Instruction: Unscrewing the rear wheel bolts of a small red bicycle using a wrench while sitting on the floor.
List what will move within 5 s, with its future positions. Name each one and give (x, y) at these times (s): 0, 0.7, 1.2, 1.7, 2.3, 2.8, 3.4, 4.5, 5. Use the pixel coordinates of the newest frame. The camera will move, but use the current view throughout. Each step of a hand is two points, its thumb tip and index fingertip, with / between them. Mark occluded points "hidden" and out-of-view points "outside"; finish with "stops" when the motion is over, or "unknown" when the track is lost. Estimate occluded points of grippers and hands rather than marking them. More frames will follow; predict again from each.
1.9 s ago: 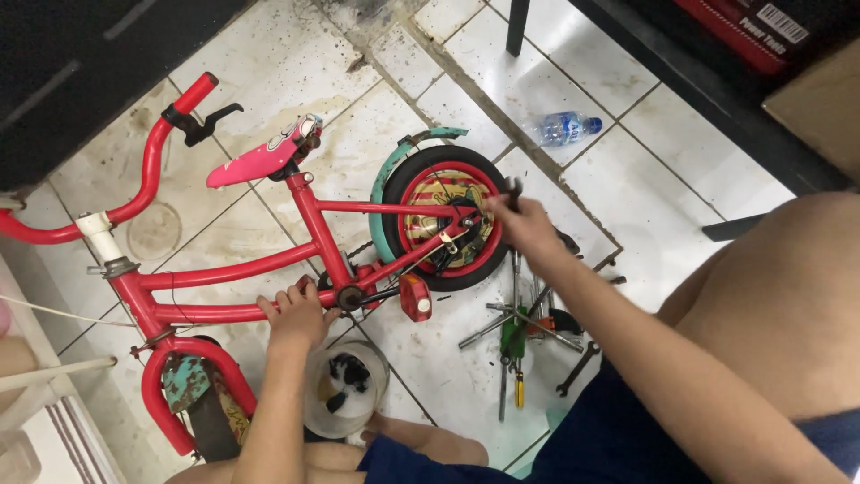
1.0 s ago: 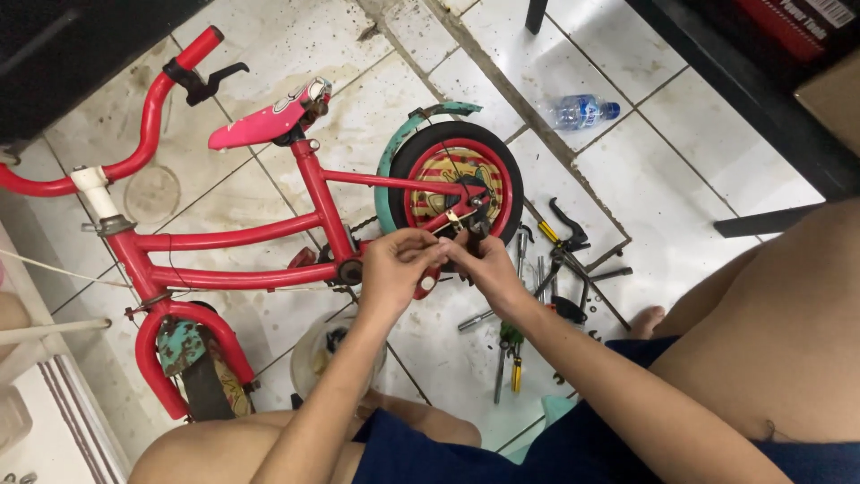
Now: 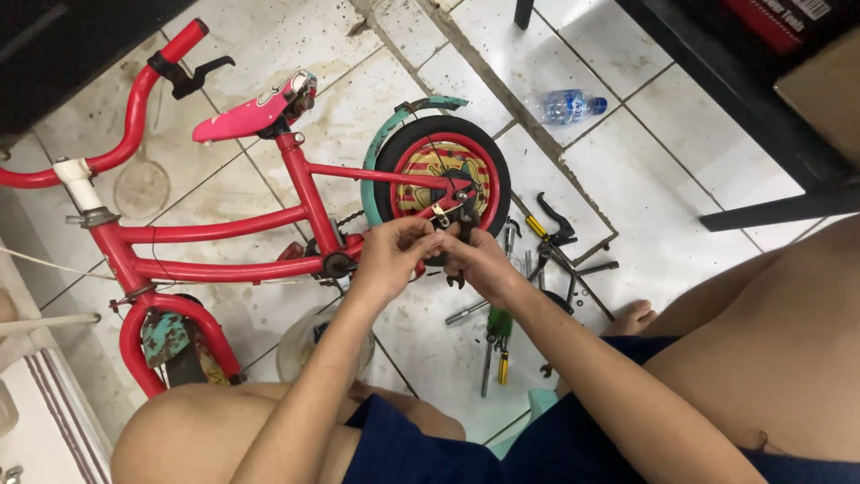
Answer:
dark open-end wrench: (464, 238) (492, 203) (472, 222) (469, 224) (467, 232) (472, 226) (479, 225) (491, 211) (496, 198)
left hand: (439, 240)/(436, 238) (372, 243)/(368, 238) (426, 288)/(402, 241) (424, 308)/(409, 276) (421, 314)/(403, 280) (425, 310)/(406, 275) stops
right hand: (436, 231)/(438, 243) (485, 212)/(482, 210) (466, 222)/(463, 233) (465, 215)/(458, 231) (465, 219)/(457, 232) (464, 220)/(466, 228) (463, 210)/(467, 227) (473, 210)/(480, 205) (481, 211)/(488, 202)

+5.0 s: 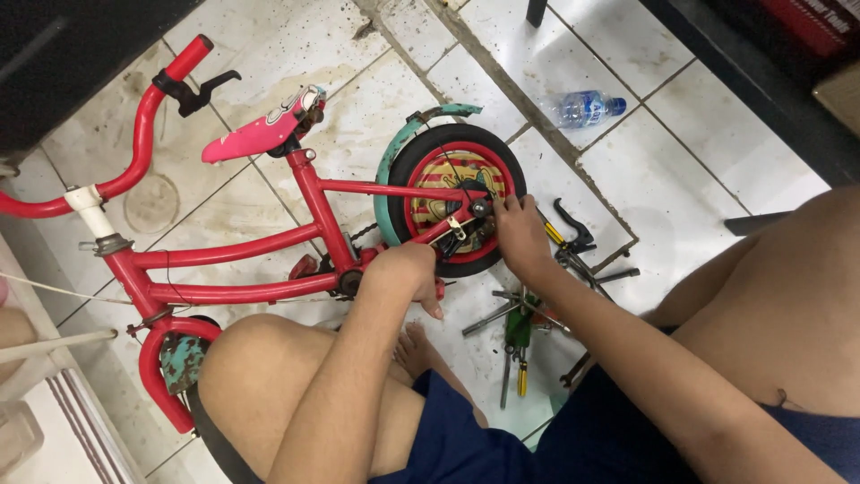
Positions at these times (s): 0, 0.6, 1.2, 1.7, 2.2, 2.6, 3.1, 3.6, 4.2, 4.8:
dark open-end wrench: (507, 206) (503, 185) (459, 177) (457, 175) (458, 176) (483, 161) (486, 167) (482, 164) (456, 172) (453, 173)
right hand: (492, 220)/(499, 210) (502, 199)/(486, 180) (468, 204)/(455, 193) (463, 198)/(437, 172) (464, 204)/(462, 178) (475, 185)/(484, 156) (479, 185)/(490, 164) (471, 181)/(482, 162) (459, 192)/(458, 164) (453, 195)/(449, 166)

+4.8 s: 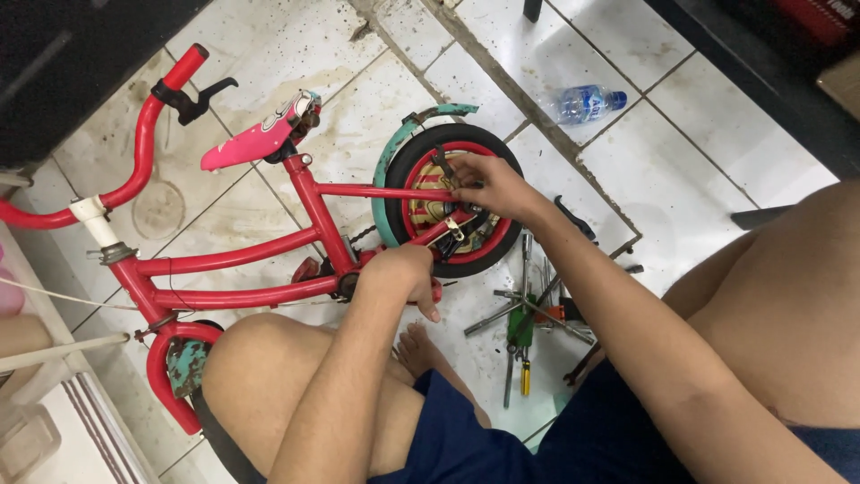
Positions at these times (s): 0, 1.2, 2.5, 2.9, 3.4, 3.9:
dark open-end wrench: (451, 177) (470, 165) (480, 163) (495, 165) (507, 185) (508, 195)
right hand: (451, 199)/(447, 170) (461, 186)/(465, 161) (466, 177)/(471, 160) (481, 176)/(487, 165) (496, 180)/(505, 180) (503, 188)/(512, 187)

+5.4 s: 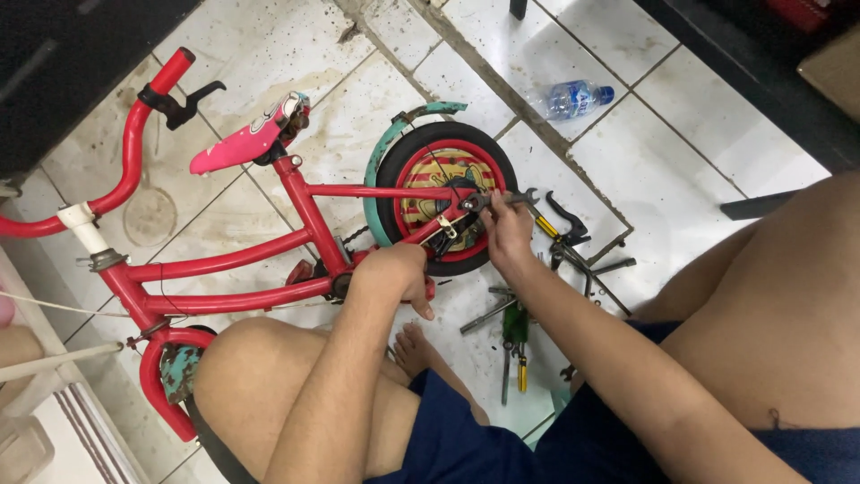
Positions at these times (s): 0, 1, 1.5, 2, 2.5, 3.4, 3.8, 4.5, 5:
dark open-end wrench: (501, 199) (509, 192) (486, 159) (476, 160) (475, 160) (492, 171) (494, 181) (490, 179) (487, 175)
right hand: (498, 190)/(504, 192) (498, 187)/(507, 186) (475, 166)/(479, 153) (467, 170)/(465, 153) (466, 169)/(464, 157) (483, 172)/(483, 170) (484, 181)/(486, 179) (481, 179)/(481, 179) (472, 179)/(476, 179)

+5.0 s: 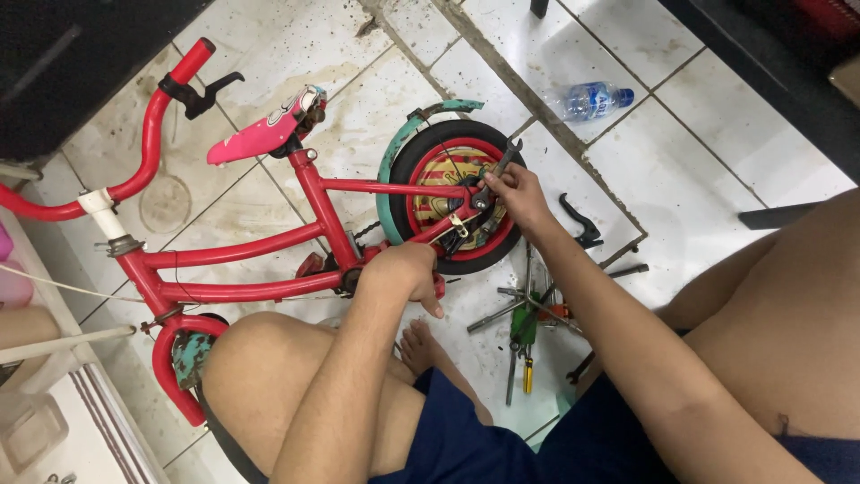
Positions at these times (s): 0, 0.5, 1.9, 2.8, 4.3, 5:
dark open-end wrench: (497, 172) (470, 171) (434, 246) (454, 231) (473, 240) (491, 231)
left hand: (437, 323)/(429, 280) (460, 283)/(427, 265) (425, 250)/(420, 246) (429, 248)/(430, 245) (470, 297)/(431, 280) (458, 320)/(428, 280)
right hand: (482, 176)/(486, 176) (462, 184)/(464, 181) (437, 243)/(429, 253) (443, 231)/(444, 236) (468, 245)/(460, 243) (482, 232)/(484, 228)

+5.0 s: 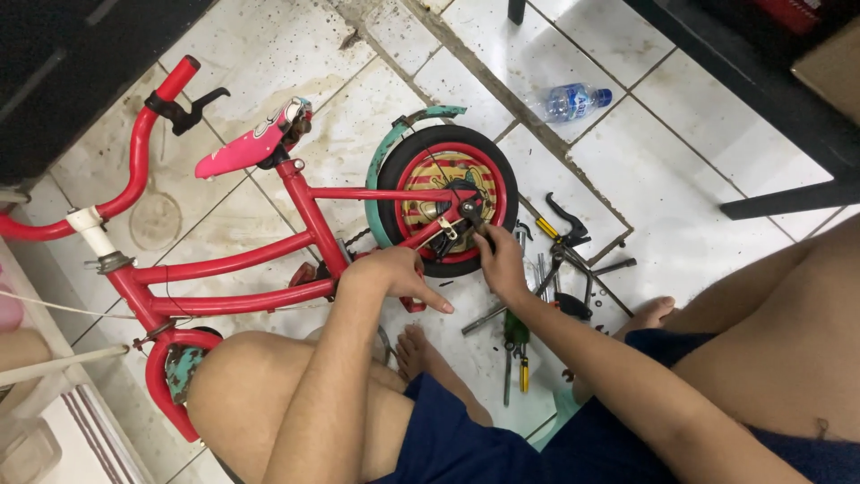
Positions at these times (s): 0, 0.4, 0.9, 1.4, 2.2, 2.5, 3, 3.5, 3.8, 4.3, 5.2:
dark open-end wrench: (482, 231) (499, 203) (494, 191) (495, 185) (488, 176) (484, 169) (451, 170) (434, 198) (442, 182) (441, 190) (439, 201)
left hand: (451, 320)/(421, 282) (453, 319)/(422, 283) (455, 319)/(423, 282) (453, 312)/(423, 280) (453, 320)/(422, 286) (452, 320)/(422, 286) (451, 323)/(422, 292) (428, 249)/(402, 222) (426, 212)/(409, 161) (430, 206)/(421, 160) (416, 222)/(419, 187)
right hand: (474, 233)/(476, 229) (493, 211)/(492, 199) (495, 197)/(486, 183) (491, 178)/(490, 177) (481, 175)/(481, 171) (477, 175)/(476, 170) (452, 189)/(438, 179) (450, 201)/(430, 200) (451, 201)/(436, 194) (449, 204)/(430, 197) (486, 207)/(485, 202)

